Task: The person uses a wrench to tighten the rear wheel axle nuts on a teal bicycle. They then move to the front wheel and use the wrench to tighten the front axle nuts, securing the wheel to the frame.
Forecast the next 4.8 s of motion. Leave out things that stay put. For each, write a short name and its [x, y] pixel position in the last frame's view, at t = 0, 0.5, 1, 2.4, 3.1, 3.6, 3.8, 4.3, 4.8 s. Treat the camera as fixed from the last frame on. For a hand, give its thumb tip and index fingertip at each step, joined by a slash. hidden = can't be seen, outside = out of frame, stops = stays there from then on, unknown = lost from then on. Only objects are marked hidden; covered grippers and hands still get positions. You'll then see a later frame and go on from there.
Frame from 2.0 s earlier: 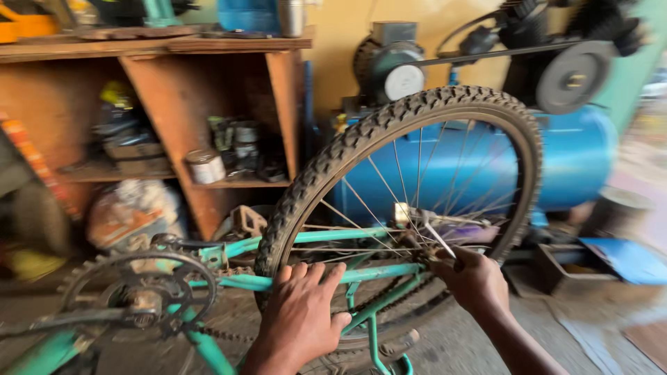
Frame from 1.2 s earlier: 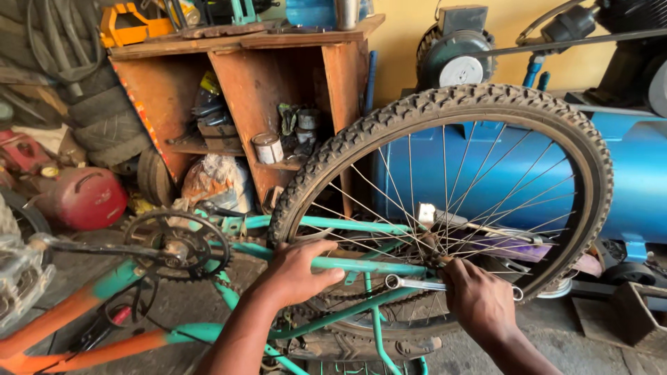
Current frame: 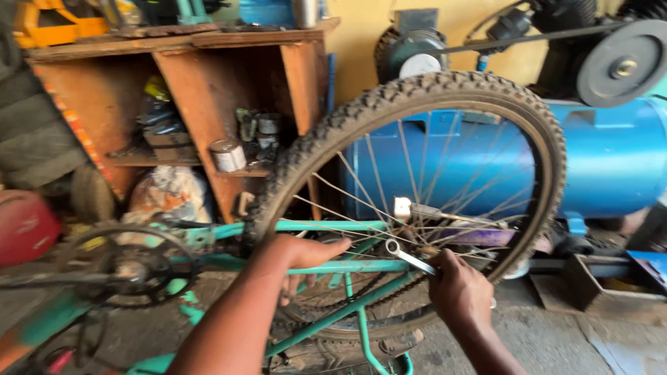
silver ring wrench: [440, 274] [431, 277] [432, 277] [462, 304] [465, 316] [441, 272] [441, 266] [331, 280] [243, 253]
bicycle chain: [333, 304] [318, 276] [318, 237] [317, 307] [317, 307] [295, 302] [256, 291] [181, 332] [181, 332]
bicycle crankset with pedals: [130, 271] [130, 271] [130, 271] [130, 271] [130, 271] [130, 271] [130, 271] [131, 263] [149, 262]
left hand: [349, 245]/[316, 273] [326, 250]/[321, 244] [282, 218]/[287, 209] [278, 200]/[240, 174] [260, 208]/[255, 209] [238, 262]/[241, 251] [225, 224]/[225, 215] [101, 259]/[80, 210] [110, 289]/[81, 267]
right hand: [438, 266]/[437, 264] [431, 269]/[431, 266] [426, 262]/[430, 264] [460, 267]/[445, 264] [460, 267]/[445, 266] [415, 265]/[424, 259] [415, 264]/[425, 259] [277, 272]/[288, 246] [206, 259]/[204, 240]

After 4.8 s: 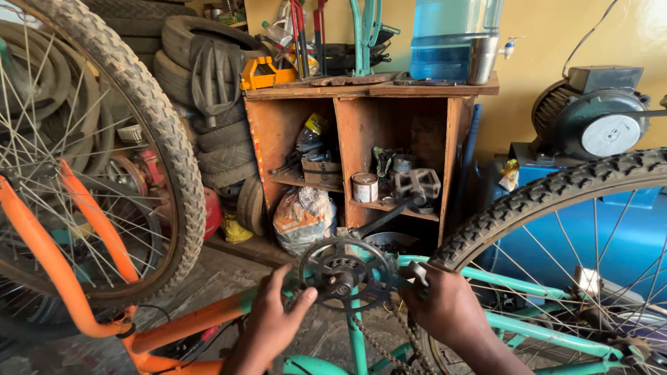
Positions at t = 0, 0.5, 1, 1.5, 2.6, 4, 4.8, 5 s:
silver ring wrench: [438, 292] [439, 340] [460, 336] [466, 343] [358, 253] outside outside outside
bicycle chain: [401, 328] [401, 328] [401, 328] [401, 328] [386, 336] [333, 369] outside outside
left hand: [313, 290]/[289, 265] [322, 305]/[289, 299] [324, 312]/[291, 298] [317, 310]/[288, 309] [282, 258]/[292, 257] [294, 330]/[298, 317] outside outside
right hand: [402, 288]/[398, 269] [395, 317]/[403, 293] [408, 307]/[417, 300] [420, 316]/[423, 301] [312, 253]/[314, 251] outside outside outside

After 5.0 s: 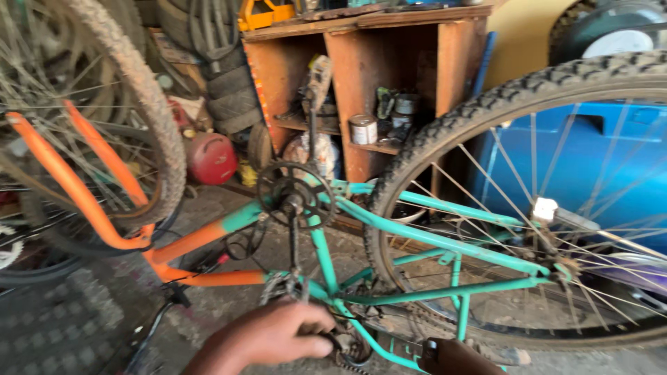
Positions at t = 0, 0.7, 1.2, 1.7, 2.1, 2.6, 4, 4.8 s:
silver ring wrench: [438, 352] [529, 368] [551, 363] [540, 340] [513, 321] [500, 306] [544, 334] [611, 241]
bicycle chain: [360, 339] [431, 318] stops
left hand: [321, 351]/[323, 328] [425, 189]/[395, 176] [420, 190]/[390, 183] [413, 186]/[387, 185] [415, 187]/[387, 186] [419, 186]/[389, 179] [418, 187]/[389, 185] [413, 189]/[381, 187]
right hand: [416, 352]/[428, 358] [518, 341]/[528, 348] [569, 332]/[560, 337] [569, 311]/[543, 315] [569, 294]/[536, 302] [505, 293]/[509, 340] [465, 350]/[458, 343] [576, 263]/[587, 249]

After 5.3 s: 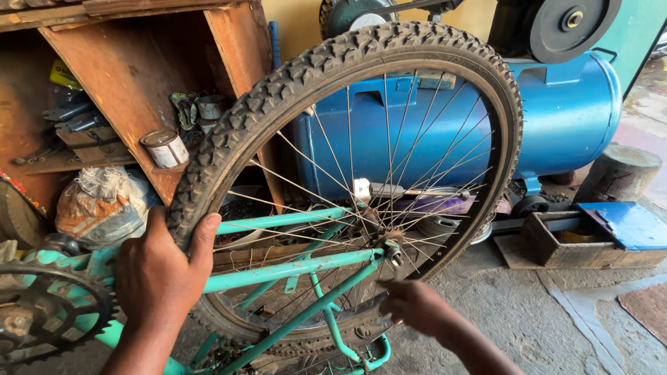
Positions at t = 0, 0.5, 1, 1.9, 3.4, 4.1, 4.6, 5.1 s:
silver ring wrench: [396, 286] [406, 203] [422, 270] [446, 240] [401, 283] [337, 277] [443, 233] [337, 297]
left hand: [218, 219]/[177, 234] [219, 218]/[177, 223] [218, 217]/[177, 227] [218, 218]/[179, 228] [219, 217]/[178, 225] stops
right hand: [384, 304]/[379, 283] [390, 240]/[399, 209] [403, 283]/[400, 277] [423, 252]/[417, 253] [392, 292]/[384, 284] [339, 300]/[326, 283] [442, 236]/[439, 235] [346, 312]/[336, 307]

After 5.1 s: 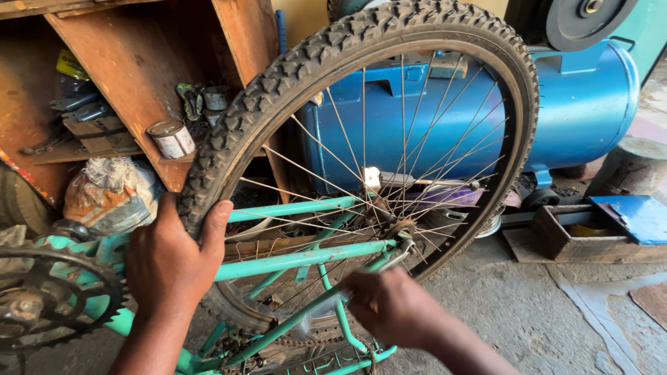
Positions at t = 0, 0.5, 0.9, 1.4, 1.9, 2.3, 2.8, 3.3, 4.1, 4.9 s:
silver ring wrench: [349, 288] [457, 228] [373, 227] [454, 239] [351, 260] [454, 240] [344, 281] [464, 220] [460, 233] [435, 258]
left hand: [230, 204]/[187, 208] [230, 205]/[189, 212] [229, 204]/[187, 208] [230, 206]/[187, 215] [228, 205]/[188, 211] [229, 208]/[186, 213] [228, 208]/[187, 219] [228, 208]/[187, 222] [228, 208]/[186, 218] [228, 206]/[187, 215]
right hand: [359, 302]/[348, 297] [448, 237]/[443, 242] [377, 256]/[376, 223] [434, 259]/[431, 262] [369, 283]/[352, 259] [431, 258]/[429, 264] [354, 288]/[349, 285] [455, 227]/[449, 227] [448, 248]/[441, 248] [426, 277]/[417, 276]

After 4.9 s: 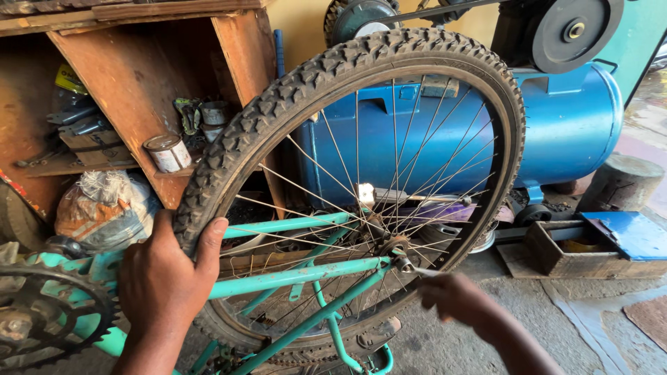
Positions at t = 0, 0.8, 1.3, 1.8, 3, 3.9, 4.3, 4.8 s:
silver ring wrench: [429, 274] [434, 277] [368, 243] [453, 247] [463, 205] [444, 265] [342, 266] [455, 244]
right hand: [421, 293]/[412, 292] [409, 296]/[404, 287] [383, 271]/[378, 256] [434, 262]/[429, 260] [442, 229]/[450, 220] [429, 299]/[419, 282] [360, 298]/[346, 265] [427, 267]/[425, 261]

